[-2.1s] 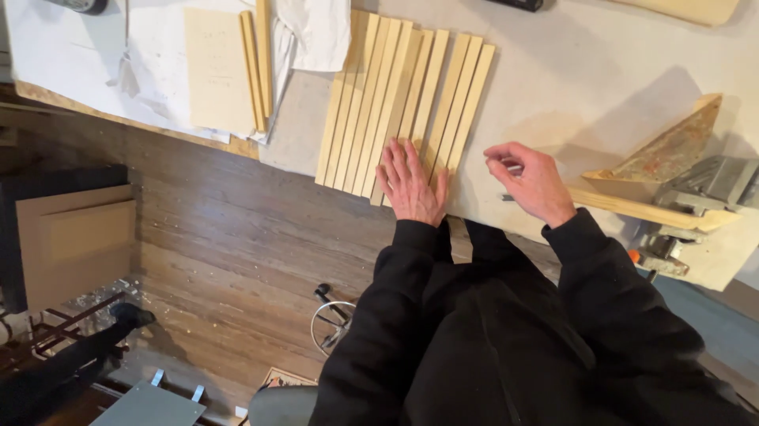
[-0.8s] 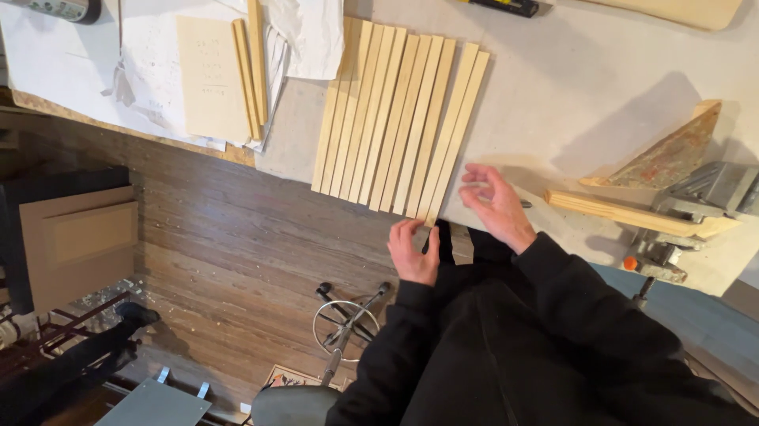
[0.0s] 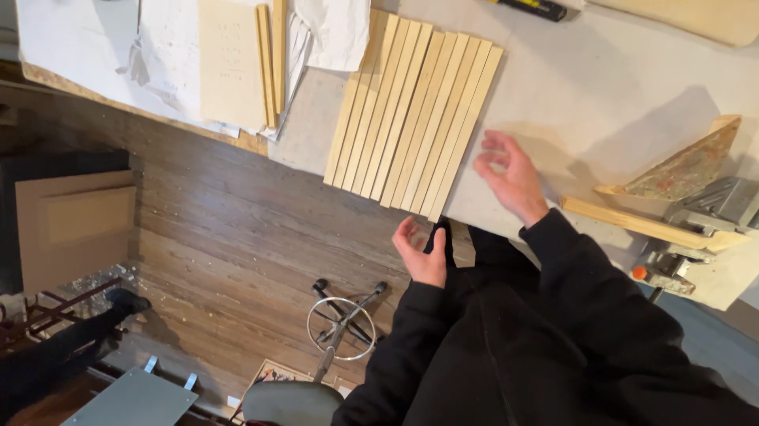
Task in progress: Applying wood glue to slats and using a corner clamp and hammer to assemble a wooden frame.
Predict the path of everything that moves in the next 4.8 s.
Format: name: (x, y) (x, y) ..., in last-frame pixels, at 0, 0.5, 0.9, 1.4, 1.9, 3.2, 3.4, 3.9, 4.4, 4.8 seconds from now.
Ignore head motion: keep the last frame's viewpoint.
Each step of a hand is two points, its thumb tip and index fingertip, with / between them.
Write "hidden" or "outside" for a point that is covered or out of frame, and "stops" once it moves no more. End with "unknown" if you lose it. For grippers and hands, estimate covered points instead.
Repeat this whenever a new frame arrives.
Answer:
L-shaped wooden frame piece: (466, 134) (469, 129) (436, 204) (329, 269) (269, 313) (283, 368) (287, 369) (277, 368) (279, 395) (275, 355)
left hand: (440, 229)/(412, 213) (454, 194)/(437, 163) (435, 221)/(430, 196) (347, 264)/(341, 243) (313, 265)/(294, 234) (328, 264)/(301, 250) (330, 274)/(302, 256) (316, 280)/(290, 263) (322, 312)/(297, 293) (346, 275)/(327, 257)
right hand: (475, 164)/(487, 130) (492, 66)/(499, 58) (464, 166)/(459, 160) (413, 137)/(411, 150) outside (366, 216)/(365, 218) (352, 221)/(349, 215) (386, 169)/(378, 199) outside (514, 28)/outside

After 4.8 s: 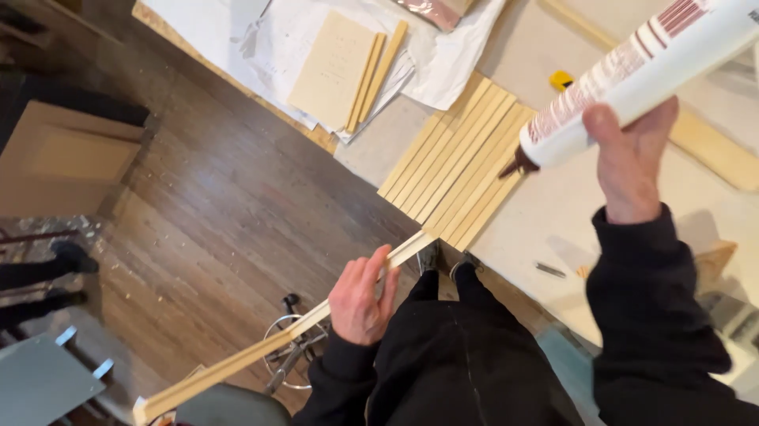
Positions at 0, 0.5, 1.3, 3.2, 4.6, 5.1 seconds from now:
L-shaped wooden frame piece: (308, 321) (325, 290) (331, 294) (446, 273) (452, 268) (452, 268)
white glue bottle with brown nozzle: (640, 73) (715, 193) (727, 254) (515, 208) hidden hidden
left hand: (393, 266)/(384, 244) (444, 273)/(441, 244) (458, 297)/(457, 267) (554, 296)/(554, 272) (554, 296)/(556, 275) (554, 298)/(563, 269)
right hand: (608, 105)/(627, 71) (739, 229)/(733, 141) outside (599, 221)/(581, 180) unknown

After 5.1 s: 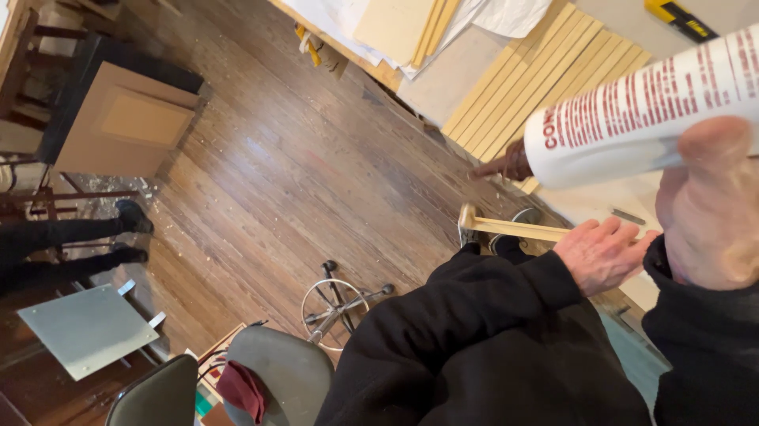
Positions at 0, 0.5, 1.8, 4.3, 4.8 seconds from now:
L-shaped wooden frame piece: (519, 230) (447, 242) (550, 208) (637, 134) (637, 134)
L-shaped wooden frame piece: (629, 67) (629, 67) (629, 67) (660, 106) (641, 129)
left hand: (638, 264)/(652, 232) (571, 242)/(568, 226) (628, 178)/(647, 136) (548, 194)/(547, 175) (535, 206)/(539, 176)

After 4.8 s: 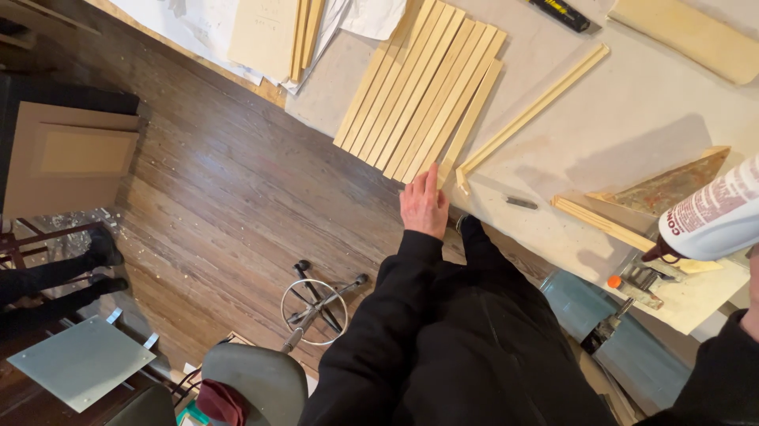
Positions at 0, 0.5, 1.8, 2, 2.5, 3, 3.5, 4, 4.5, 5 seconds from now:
L-shaped wooden frame piece: (468, 123) (287, 166) (245, 246) (244, 247) (258, 246) (398, 224) (400, 229) (404, 226) (401, 225) (272, 233)
white glue bottle with brown nozzle: hidden (679, 192) (612, 147) (610, 150) (487, 139) (382, 131) (409, 129) (405, 125) (473, 55) outside
left hand: (438, 193)/(433, 164) (248, 216)/(242, 193) (312, 235)/(280, 253) (312, 235)/(279, 253) (322, 231)/(298, 236) (421, 230)/(391, 206) (422, 233)/(390, 206) (426, 233)/(389, 227) (413, 231)/(380, 232) (324, 217)/(302, 215)

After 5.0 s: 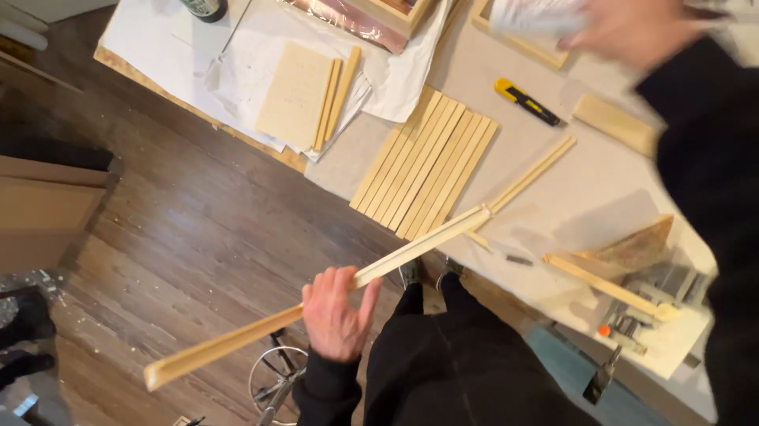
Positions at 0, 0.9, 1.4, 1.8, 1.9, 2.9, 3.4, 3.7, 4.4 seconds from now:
L-shaped wooden frame piece: (330, 293) (329, 285) (360, 284) (365, 293) stops
white glue bottle with brown nozzle: (546, 14) (506, 52) stops
left hand: (381, 278)/(359, 277) (380, 270)/(357, 269) (420, 284)/(399, 274) (428, 295)/(406, 284) (428, 295)/(406, 285) (436, 298)/(411, 287) stops
right hand: (476, 147)/(476, 137) (492, 97)/(485, 79) (637, 301)/(602, 254) (667, 358)/(632, 303) (701, 382)/(649, 326) (696, 377)/(643, 293) (712, 381)/(654, 301) (726, 392)/(653, 301) outside/(654, 329)

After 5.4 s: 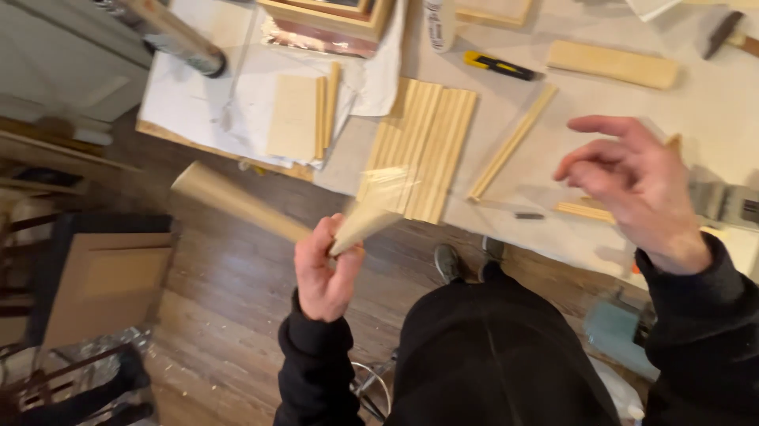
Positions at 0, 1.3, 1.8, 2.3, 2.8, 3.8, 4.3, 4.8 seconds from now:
L-shaped wooden frame piece: (311, 237) (333, 243) (322, 251) (323, 248) stops
left hand: (354, 243)/(350, 244) (427, 228)/(439, 187) (408, 242)/(441, 212) (411, 241)/(443, 213) (415, 242)/(446, 214) (415, 242)/(447, 212) (415, 244)/(447, 211) (419, 246)/(452, 218)
right hand: (581, 174)/(574, 134) (447, 215)/(461, 162) (533, 226)/(519, 210) (546, 234)/(530, 230) (546, 220)/(528, 205) (538, 249)/(515, 228) (558, 245)/(534, 222) (586, 206)/(546, 189)

